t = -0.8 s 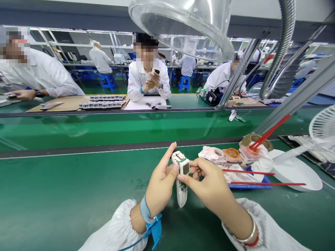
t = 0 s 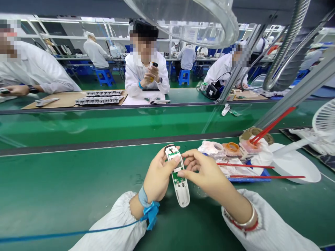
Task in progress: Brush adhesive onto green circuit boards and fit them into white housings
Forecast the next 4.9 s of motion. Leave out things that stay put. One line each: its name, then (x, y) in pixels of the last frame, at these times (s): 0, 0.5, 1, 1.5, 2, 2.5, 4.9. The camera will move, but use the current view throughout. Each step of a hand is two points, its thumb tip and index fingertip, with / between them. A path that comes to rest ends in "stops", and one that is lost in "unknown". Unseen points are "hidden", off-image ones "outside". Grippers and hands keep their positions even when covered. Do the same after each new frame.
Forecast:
white plastic housing: (178, 177) (176, 176) (175, 173) (175, 174) (172, 172) (174, 167) (175, 136)
green circuit board: (177, 171) (174, 169) (174, 168) (174, 170) (172, 167) (174, 162) (193, 129)
long red adhesive brush: (242, 166) (242, 166) (242, 166) (242, 166) (242, 166) (242, 166) (313, 165)
left hand: (181, 155)/(178, 147) (179, 154)/(177, 148) (179, 156)/(175, 147) (178, 155)/(175, 149) (178, 154)/(171, 148) (181, 156)/(173, 146) (182, 123)/(180, 122)
right hand: (178, 175)/(180, 161) (173, 181)/(174, 156) (167, 178)/(169, 162) (168, 173)/(168, 163) (168, 176)/(167, 161) (173, 173)/(170, 154) (318, 177)/(311, 170)

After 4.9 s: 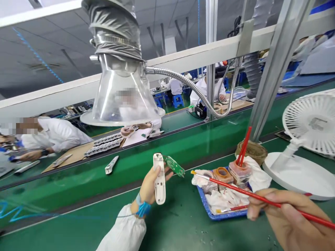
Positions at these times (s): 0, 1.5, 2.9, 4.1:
white plastic housing: (159, 179) (161, 222) (160, 222) (164, 225)
green circuit board: (175, 167) (186, 218) (182, 214) (187, 217)
long red adhesive brush: (262, 199) (248, 244) (271, 200) hidden
left hand: (162, 165)/(164, 162) (171, 199)/(173, 194) (167, 197)/(169, 197) (166, 193)/(174, 198)
right hand: (281, 209)/(271, 201) (236, 236)/(228, 241) (237, 189)/(237, 195) unknown

